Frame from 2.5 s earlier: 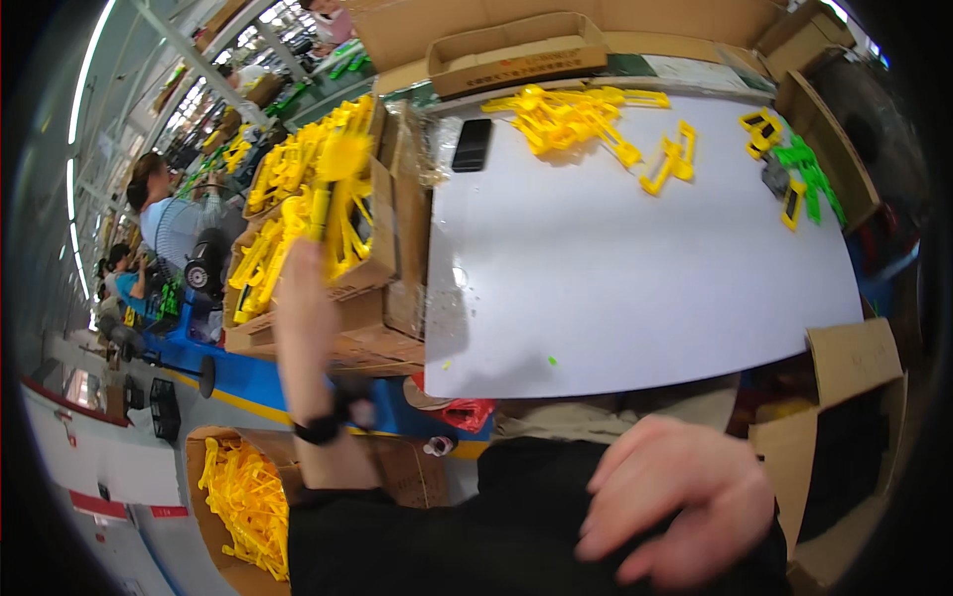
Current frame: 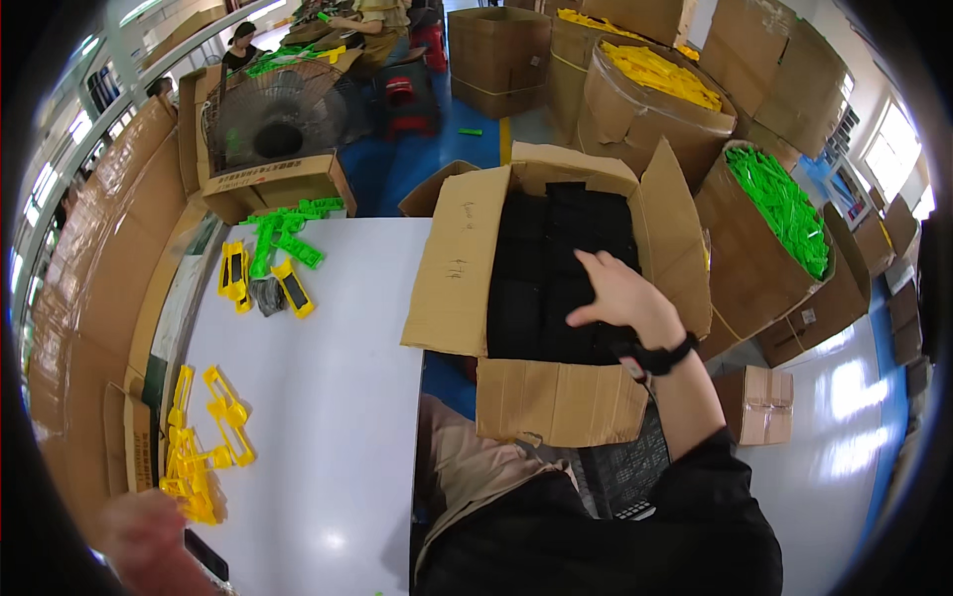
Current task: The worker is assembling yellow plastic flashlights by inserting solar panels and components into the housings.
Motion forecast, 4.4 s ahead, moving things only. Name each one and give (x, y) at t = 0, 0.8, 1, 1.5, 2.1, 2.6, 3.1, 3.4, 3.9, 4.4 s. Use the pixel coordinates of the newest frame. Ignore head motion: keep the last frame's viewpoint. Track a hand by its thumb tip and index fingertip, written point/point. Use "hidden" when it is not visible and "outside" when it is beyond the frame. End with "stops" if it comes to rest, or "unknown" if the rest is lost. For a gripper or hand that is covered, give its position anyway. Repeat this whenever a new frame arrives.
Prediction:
left hand: (172, 517)/(196, 485) (322, 483)/(345, 481) (391, 466)/(409, 471) (521, 365)/(523, 358) (493, 379)/(503, 373) (425, 421)/(436, 419) (381, 450)/(390, 450) (379, 457)/(387, 458) (373, 461)/(382, 460) (382, 458)/(389, 457)
right hand: (572, 323)/(578, 259) (521, 364)/(502, 285) (523, 360)/(504, 282) (516, 331)/(498, 290) (514, 338)/(512, 271) (518, 330)/(513, 272) (522, 339)/(519, 265) (524, 346)/(522, 276) (515, 339)/(527, 280) (520, 332)/(524, 271)

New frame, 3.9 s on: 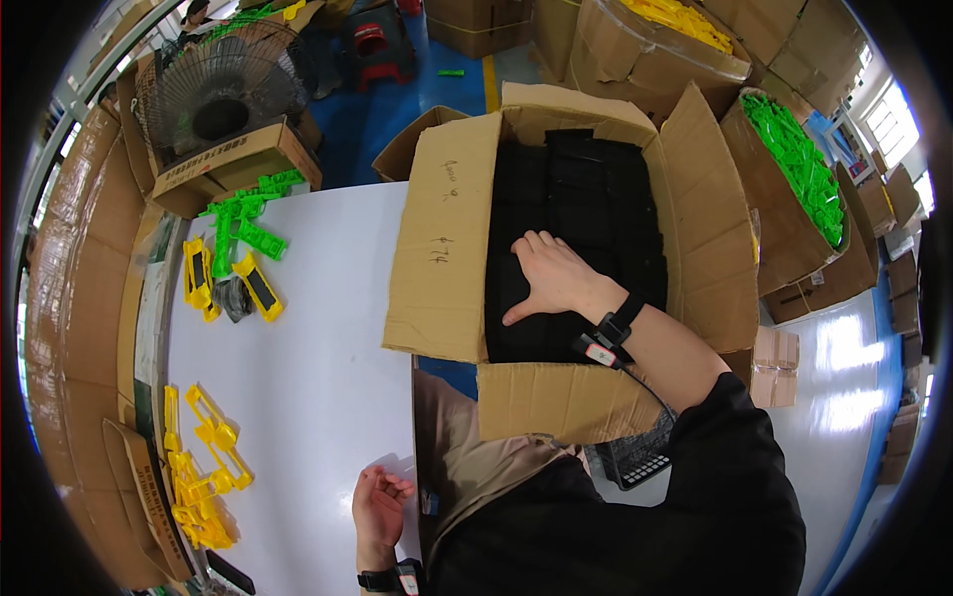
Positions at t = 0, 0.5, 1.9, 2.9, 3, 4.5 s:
small bunch of black solar panels: hidden hidden (515, 279) (571, 227) (572, 228) (585, 215)
left hand: (370, 473)/(380, 470) (379, 470)/(387, 467) (388, 469)/(394, 468) (513, 317)/(527, 261) (512, 319)/(527, 262) (502, 302)/(521, 258)
right hand: (516, 324)/(525, 250) (520, 315)/(520, 238) (519, 311)/(510, 241) (571, 249)/(576, 224) (571, 249)/(577, 224) (582, 232)/(593, 212)

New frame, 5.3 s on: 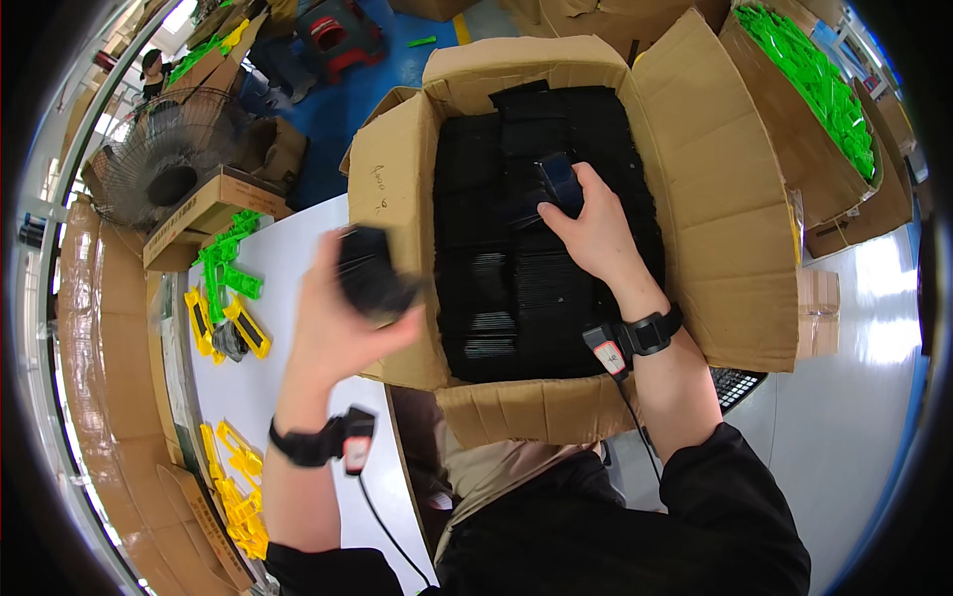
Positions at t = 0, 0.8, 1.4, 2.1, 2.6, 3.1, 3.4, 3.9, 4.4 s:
small bunch of black solar panels: (557, 188) (301, 361) (319, 381) stops
stack of black solar panels: (372, 274) (326, 406) (298, 431) stops
thick stack of black solar panels: hidden hidden hidden (474, 329) (483, 334) (496, 324) (493, 328) (489, 330) (487, 333)
left hand: (399, 314)/(356, 236) (333, 437)/(309, 390) (353, 466)/(306, 430) (454, 356)/(449, 317) (453, 339)/(451, 310) (469, 341)/(461, 303) (467, 354)/(461, 313) (463, 363)/(459, 312) (460, 363)/(458, 321)
right hand: (542, 206)/(560, 181) (318, 371)/(309, 352) (446, 340)/(435, 287) (498, 354)/(478, 286) (512, 353)/(496, 304) (517, 347)/(504, 304) (512, 351)/(502, 304) stops

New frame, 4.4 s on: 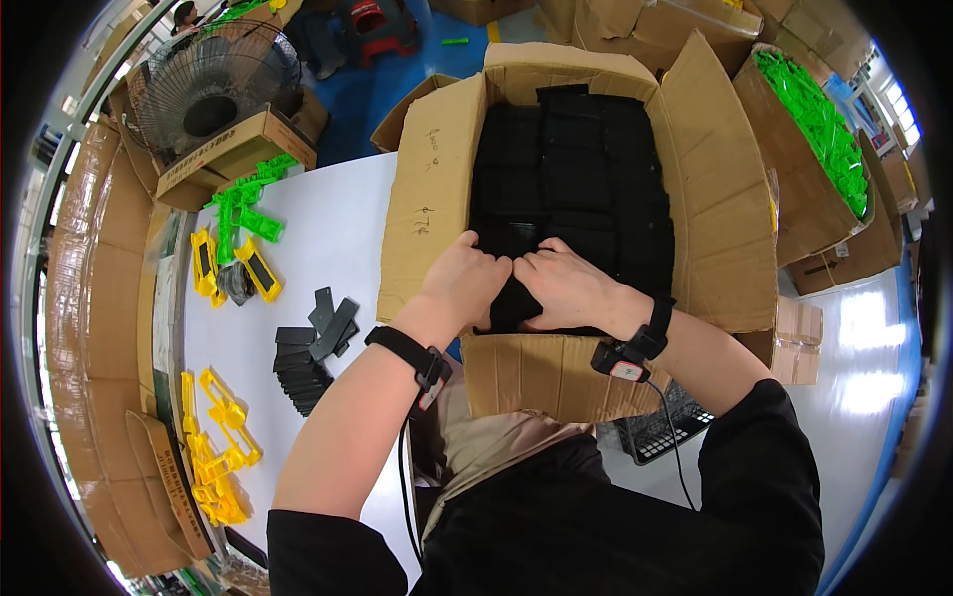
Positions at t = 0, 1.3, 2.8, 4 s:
thick stack of black solar panels: (511, 297) (508, 293) (454, 287) (293, 311)
left hand: (479, 323)/(485, 281) (478, 310)/(479, 291) (414, 316)/(415, 276) (361, 352)/(339, 323)
right hand: (529, 320)/(529, 275) (531, 320)/(528, 284) (479, 309)/(462, 266) (506, 257)/(498, 226)

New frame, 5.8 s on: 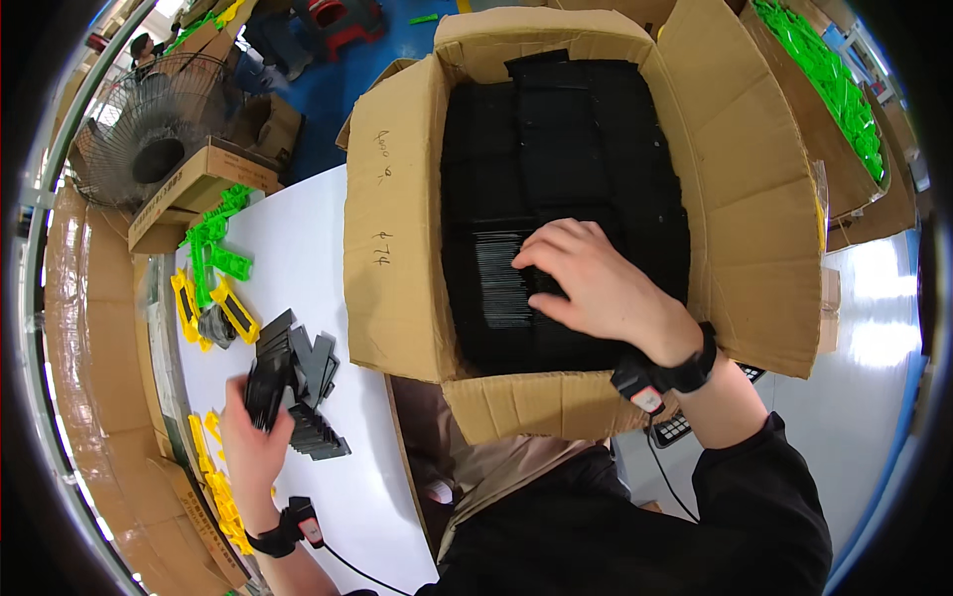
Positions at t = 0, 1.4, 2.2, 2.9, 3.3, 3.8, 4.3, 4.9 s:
thin stack of black solar panels: (265, 392) (273, 440) stops
left hand: (279, 412)/(259, 389) (288, 445)/(267, 440) (287, 441)/(267, 438) (287, 441)/(266, 436) (288, 441)/(267, 436) (289, 440)/(266, 436) (290, 441)/(269, 440) (290, 443)/(269, 445)
right hand: (537, 298)/(527, 268) (467, 315)/(458, 240) (479, 289)/(459, 238) (474, 285)/(461, 251) (482, 278)/(469, 259) (492, 261)/(469, 238) (500, 250)/(479, 201) (508, 255)/(489, 226)

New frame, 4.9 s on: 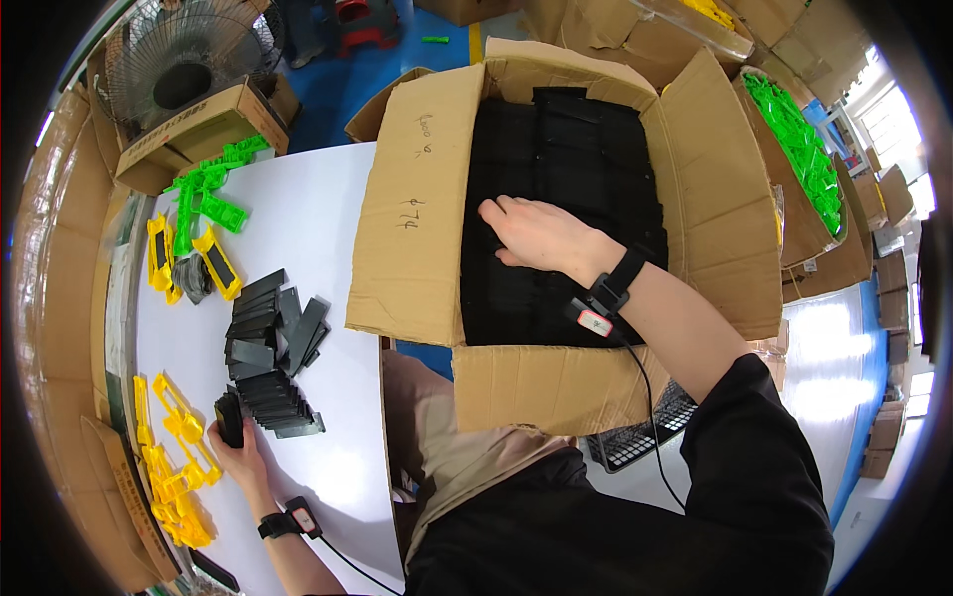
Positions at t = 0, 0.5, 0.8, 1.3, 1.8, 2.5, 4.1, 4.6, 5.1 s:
few loose black solar panels: hidden hidden hidden hidden (495, 231) (502, 230) (511, 106) stops
right hand: (513, 250)/(503, 220) (518, 253)/(480, 229) (526, 258)/(506, 241) (534, 252)/(496, 232) (525, 245)/(487, 225) (523, 244)/(509, 215) (508, 131)/(514, 86) (517, 243)/(512, 231) (529, 205)/(530, 192)

